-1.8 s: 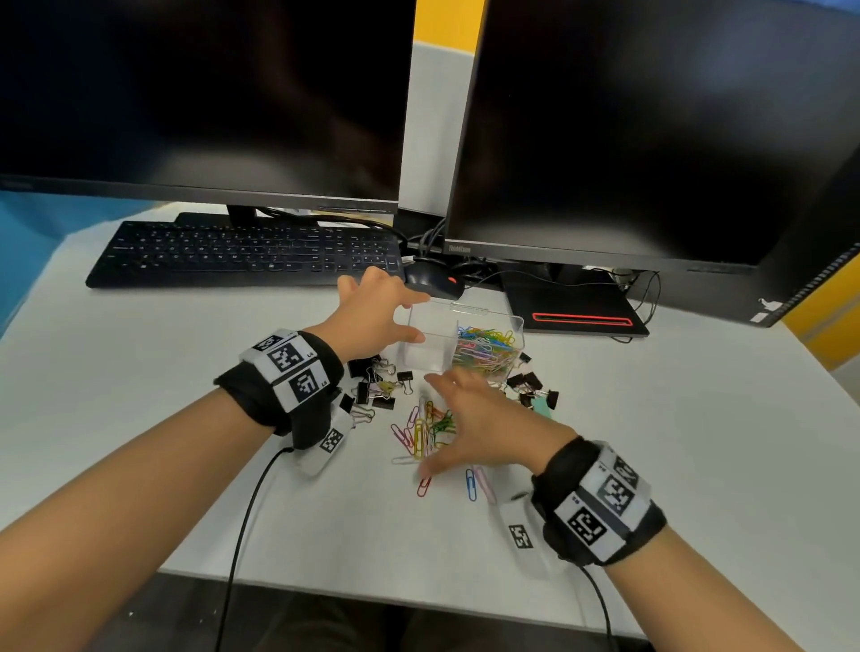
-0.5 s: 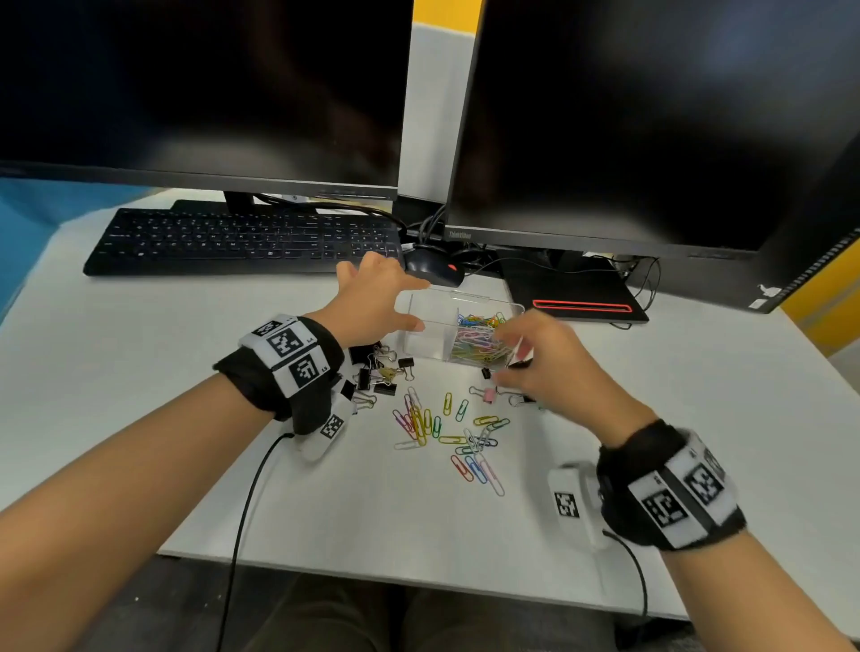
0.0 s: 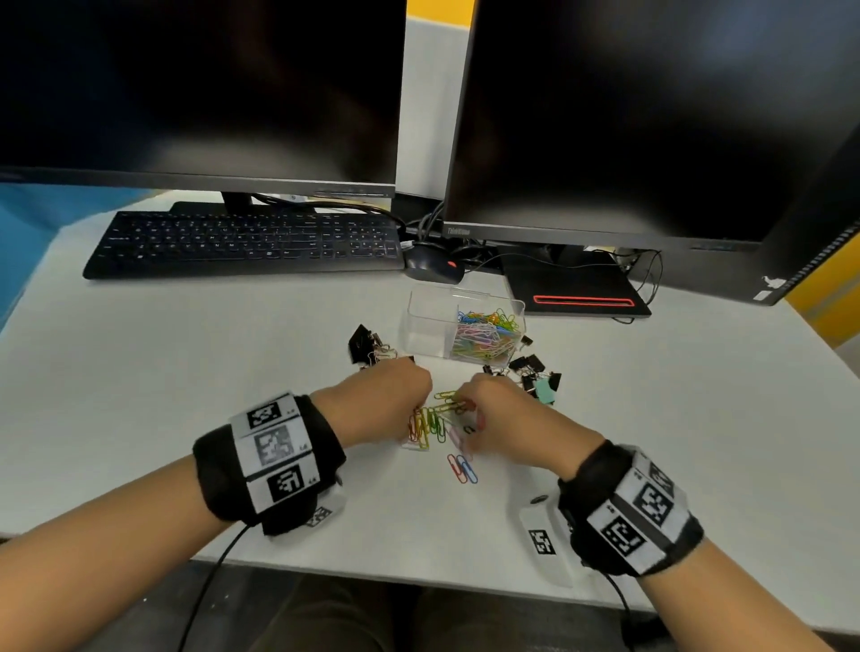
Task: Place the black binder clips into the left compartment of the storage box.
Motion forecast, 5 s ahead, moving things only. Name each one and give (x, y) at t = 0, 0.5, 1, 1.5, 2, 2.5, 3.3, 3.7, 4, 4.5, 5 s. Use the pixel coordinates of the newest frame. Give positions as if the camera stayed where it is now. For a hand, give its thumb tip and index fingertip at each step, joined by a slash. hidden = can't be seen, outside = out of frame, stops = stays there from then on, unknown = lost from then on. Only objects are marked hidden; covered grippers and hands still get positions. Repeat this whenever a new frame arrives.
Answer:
left hand: (399, 426)/(408, 409) (418, 470)/(430, 398) (426, 429)/(431, 411) (408, 426)/(425, 393) (411, 416)/(413, 421) (493, 311)/(483, 307) (416, 431)/(412, 387) (425, 429)/(435, 412) (426, 438)/(433, 406) (428, 424)/(415, 421) (498, 307)/(495, 284)
right hand: (466, 442)/(466, 415) (453, 452)/(457, 411) (467, 403)/(476, 413) (507, 290)/(498, 289) (446, 448)/(439, 405) (455, 413)/(449, 413) (490, 325)/(489, 302) (475, 463)/(483, 439) (454, 460)/(478, 421) (476, 424)/(474, 428) (491, 399)/(480, 409)

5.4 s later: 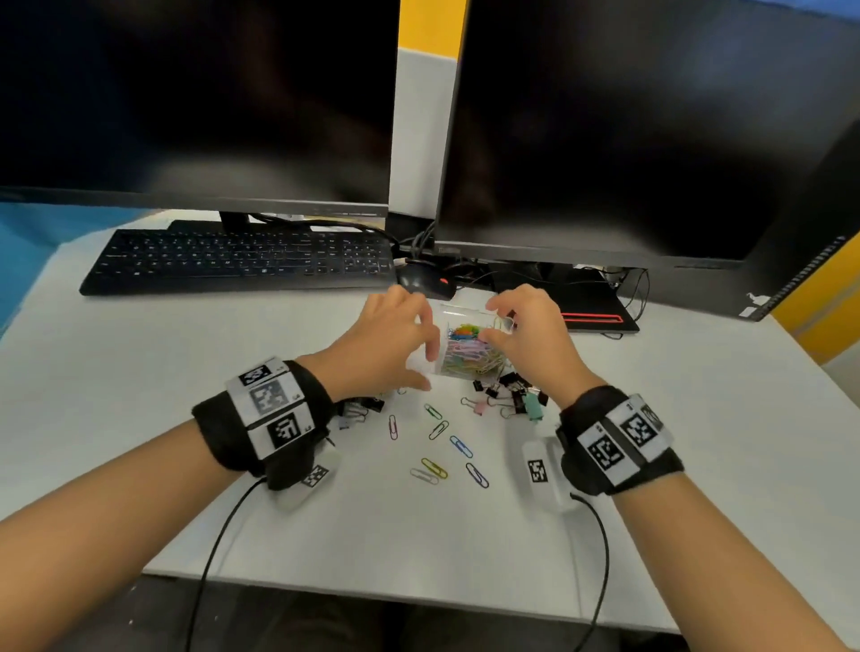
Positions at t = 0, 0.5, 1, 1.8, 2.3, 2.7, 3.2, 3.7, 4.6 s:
dark blue paper clip: (477, 475) (477, 475) (477, 475) (477, 475) (477, 475) (475, 476) (476, 389) hidden hidden
light blue paper clip: (461, 446) (461, 446) (461, 446) (469, 441) (489, 312) hidden hidden hidden hidden
left hand: (438, 386)/(437, 355) (394, 424)/(398, 421) (433, 472)/(441, 458) (444, 404)/(437, 405) (473, 327)/(474, 296) (430, 418)/(441, 401) (441, 382)/(442, 388) (455, 316)/(451, 277) (380, 408)/(395, 345)
right hand: (482, 331)/(486, 308) (448, 434)/(437, 415) (467, 428)/(456, 434) (480, 438)/(480, 443) (490, 317)/(493, 312) (473, 470)/(488, 443) (481, 400)/(479, 409) (506, 363)/(515, 312) (476, 422)/(471, 405)

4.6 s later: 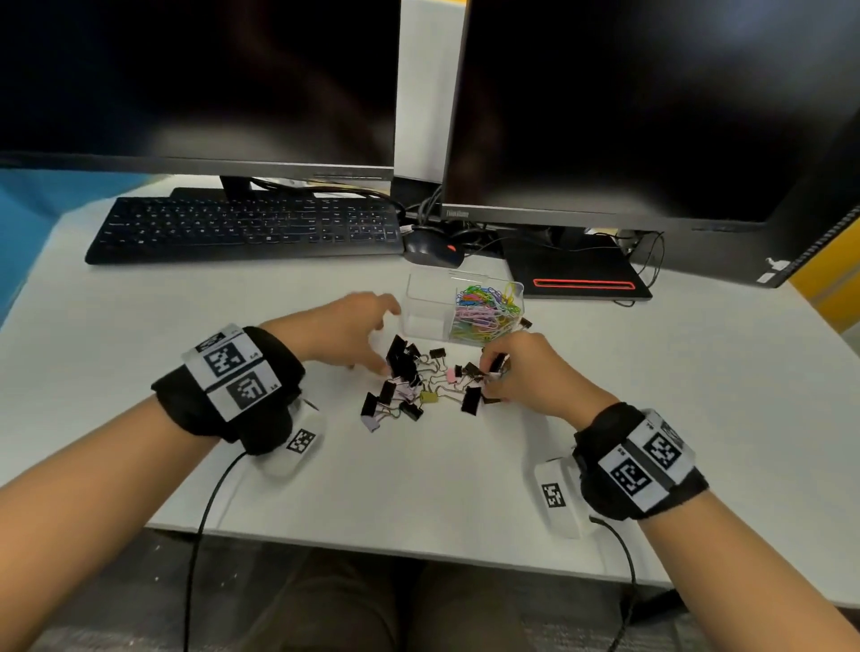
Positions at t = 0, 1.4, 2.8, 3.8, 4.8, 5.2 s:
left hand: (389, 374)/(402, 312) (428, 306)/(427, 270) stops
right hand: (484, 387)/(480, 371) (538, 347)/(528, 347) (424, 366)/(421, 358) (477, 419)/(460, 368) (461, 274)/(452, 271) (424, 301)/(420, 301)

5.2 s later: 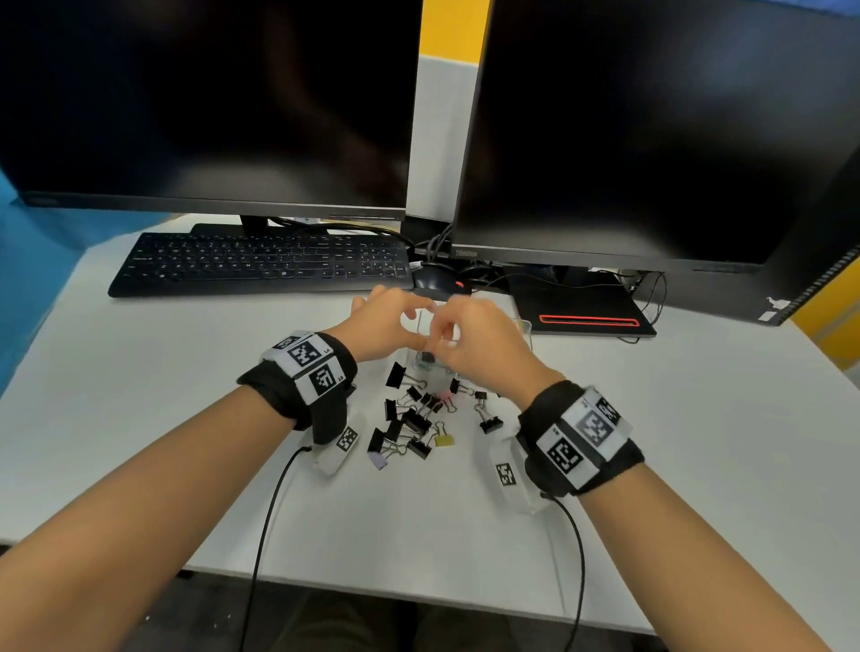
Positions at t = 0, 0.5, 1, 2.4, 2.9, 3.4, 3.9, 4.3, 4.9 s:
black binder clip: (490, 425) (490, 425) (490, 425) (487, 412) (491, 392) hidden hidden hidden hidden
black binder clip: (391, 410) (391, 410) (391, 410) (397, 411) (395, 402) (393, 361) (441, 316) hidden hidden
left hand: (438, 340)/(440, 309) (397, 379)/(399, 343) (392, 385)/(396, 364) (394, 456)/(410, 406) (390, 434)/(406, 408) (395, 365)/(415, 355) (448, 319)/(447, 301) (406, 411)/(409, 378) (391, 419)/(387, 412)
right hand: (435, 339)/(432, 339) (427, 408)/(425, 393) (475, 311)/(475, 284) (497, 426)/(491, 414) (492, 395)/(488, 398) (469, 334)/(466, 280) (495, 361)/(495, 312) (506, 410)/(489, 391) (498, 410)/(490, 408)

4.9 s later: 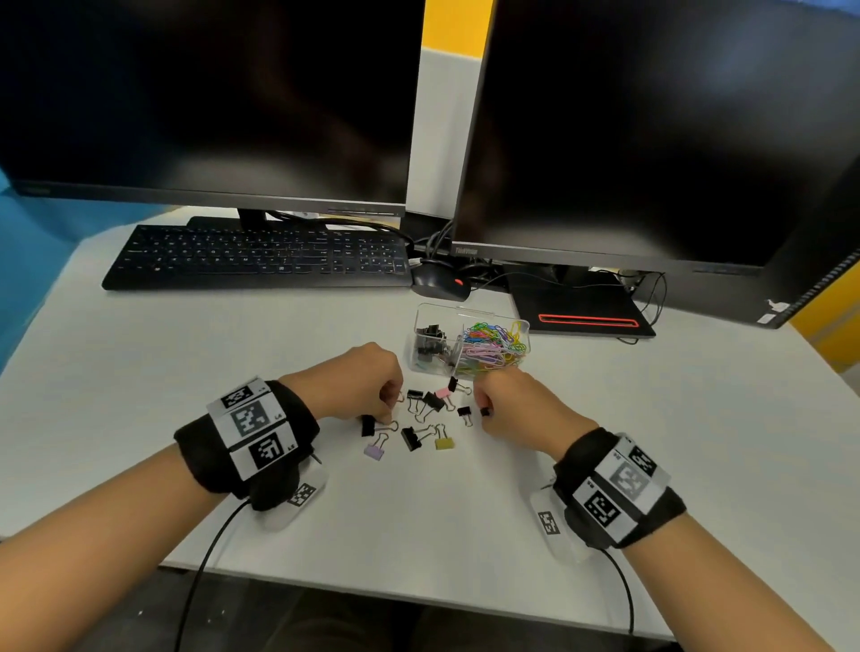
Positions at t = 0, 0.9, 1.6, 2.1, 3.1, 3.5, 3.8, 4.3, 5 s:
black binder clip: (411, 438) (411, 438) (411, 438) (411, 438) (405, 444) (414, 442) (415, 438) (416, 434) (467, 315)
black binder clip: (368, 425) (368, 425) (383, 393) (436, 318) hidden hidden hidden hidden hidden
small black binder clip: (453, 384) (453, 384) (453, 384) (453, 384) (453, 384) (453, 384) (453, 384) (453, 384) (463, 407)
left hand: (388, 417)/(384, 411) (428, 320)/(422, 308) (380, 407)/(386, 389) (445, 330)/(439, 267) (400, 466)/(424, 431) (404, 442)/(413, 433) (403, 439)/(407, 433) (408, 431)/(424, 427) (464, 320)/(469, 311)
right hand: (496, 410)/(488, 407) (451, 417)/(410, 379) (442, 404)/(431, 402) (450, 413)/(451, 417) (487, 438)/(465, 420) (490, 416)/(479, 425) (485, 416)/(473, 423) (457, 322)/(459, 309) (480, 398)/(463, 401)

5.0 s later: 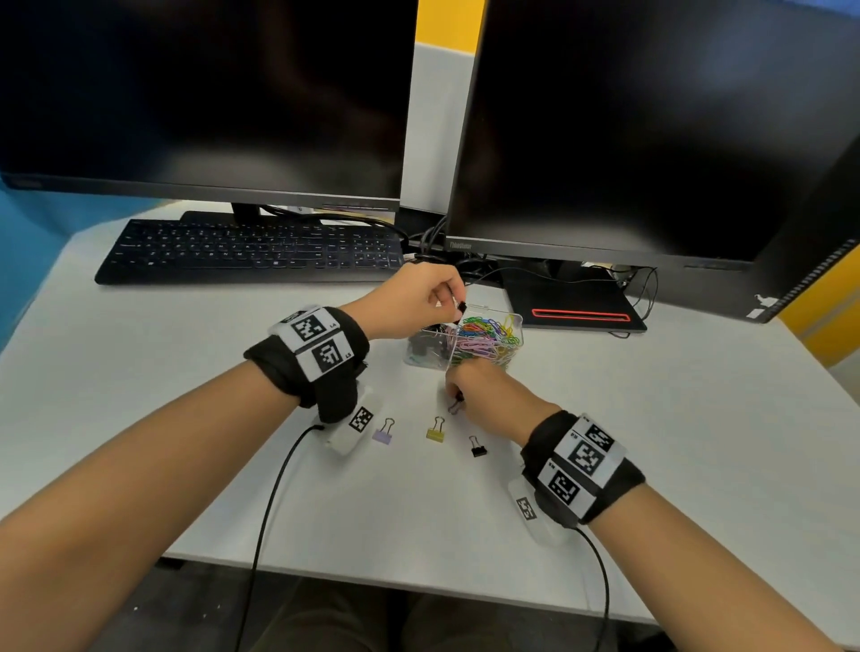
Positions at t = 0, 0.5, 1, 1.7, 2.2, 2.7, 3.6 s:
yellow binder clip: (435, 433) (435, 433) (435, 433) (435, 433) (435, 433) (438, 424) (445, 324)
purple binder clip: (383, 436) (383, 436) (380, 433) (425, 306) hidden hidden hidden
small black binder clip: (478, 449) (478, 449) (478, 449) (477, 408) hidden hidden hidden
small black binder clip: (457, 399) (464, 349) hidden hidden hidden hidden hidden
left hand: (458, 313)/(463, 305) (430, 333)/(424, 285) (384, 446)/(386, 416) (437, 319)/(421, 317) (425, 342)/(420, 281) (429, 334)/(429, 295) (430, 333)/(430, 295)
right hand: (474, 391)/(457, 394) (465, 358)/(457, 355) (451, 357)/(452, 344) (479, 413)/(478, 410) (439, 318)/(447, 289) (441, 421)/(437, 416) (460, 316)/(462, 299)

